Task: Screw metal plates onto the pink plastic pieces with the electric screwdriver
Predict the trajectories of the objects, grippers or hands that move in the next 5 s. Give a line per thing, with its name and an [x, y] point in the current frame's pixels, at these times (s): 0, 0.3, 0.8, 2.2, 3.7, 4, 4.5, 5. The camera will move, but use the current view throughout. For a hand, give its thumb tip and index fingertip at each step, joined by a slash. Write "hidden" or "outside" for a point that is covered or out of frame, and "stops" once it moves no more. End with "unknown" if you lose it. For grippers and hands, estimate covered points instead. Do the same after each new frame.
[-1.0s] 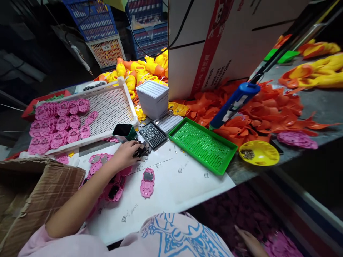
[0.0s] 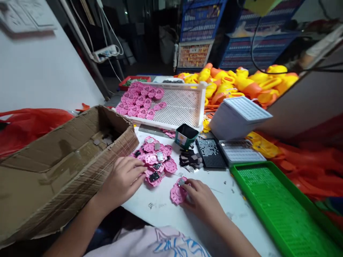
pink plastic piece: [160, 106] [160, 106] [160, 106] [191, 125] [204, 197] [199, 185] [196, 174] [195, 174]
black metal plate: hidden hidden hidden hidden hidden [214, 161] [204, 168] [197, 170]
pink plastic piece with grey plate: [179, 191] [170, 184] [170, 181] [173, 175] stops
left hand: [144, 172]/[147, 171] [134, 137]/[134, 140] [152, 107]/[148, 104] [198, 134]/[193, 124] [204, 197]/[214, 194] [198, 184]/[208, 175] [190, 168]/[199, 161] [193, 166]/[199, 163]
right hand: [182, 200]/[180, 187] [174, 191]/[171, 179] [176, 181]/[174, 174] [182, 173]/[181, 170] [208, 162]/[209, 158] [219, 164]/[220, 160] [199, 172]/[202, 162] [194, 172]/[195, 167]

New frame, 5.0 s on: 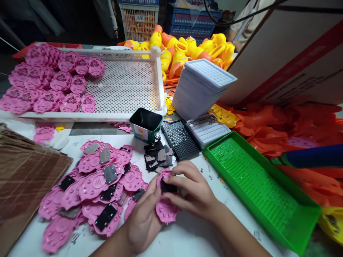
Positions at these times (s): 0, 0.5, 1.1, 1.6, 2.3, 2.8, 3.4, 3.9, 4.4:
blue electric screwdriver: [315, 157] [315, 157] [315, 157] [315, 157] [315, 157] [315, 157] [315, 157] outside outside
pink plastic piece: [167, 198] [161, 193] [160, 193] [161, 195] [158, 195] [159, 199] [168, 216] [193, 247] [198, 244]
black metal plate: [169, 186] [162, 183] [161, 184] [162, 187] [161, 187] [160, 191] [168, 201] [197, 235] [201, 233]
left hand: [161, 184]/[170, 173] [164, 182]/[165, 171] [164, 183]/[167, 172] [164, 184]/[167, 174] [163, 184]/[165, 174] [163, 186]/[167, 181] [185, 212]/[168, 187] [212, 241]/[195, 213] [212, 245]/[199, 223]
right hand: [165, 194]/[165, 182] [170, 187]/[170, 180] [168, 190]/[169, 182] [168, 191]/[169, 185] [167, 193]/[167, 187] [165, 199]/[168, 191] [262, 237]/[252, 217] outside [329, 155]/outside

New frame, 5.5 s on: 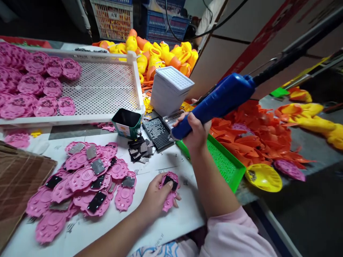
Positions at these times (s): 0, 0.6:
blue electric screwdriver: [214, 106] [206, 97]
left hand: [177, 180]/[173, 180] [170, 177]/[174, 184]
right hand: [187, 114]/[190, 105] [179, 105]/[183, 99]

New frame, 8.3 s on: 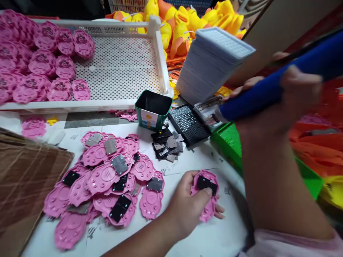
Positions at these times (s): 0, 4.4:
left hand: [219, 186]/[206, 180] [210, 187]/[207, 181]

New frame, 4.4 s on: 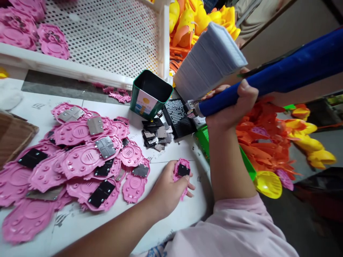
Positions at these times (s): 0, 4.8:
left hand: [190, 175]/[187, 170] [196, 169]/[182, 163]

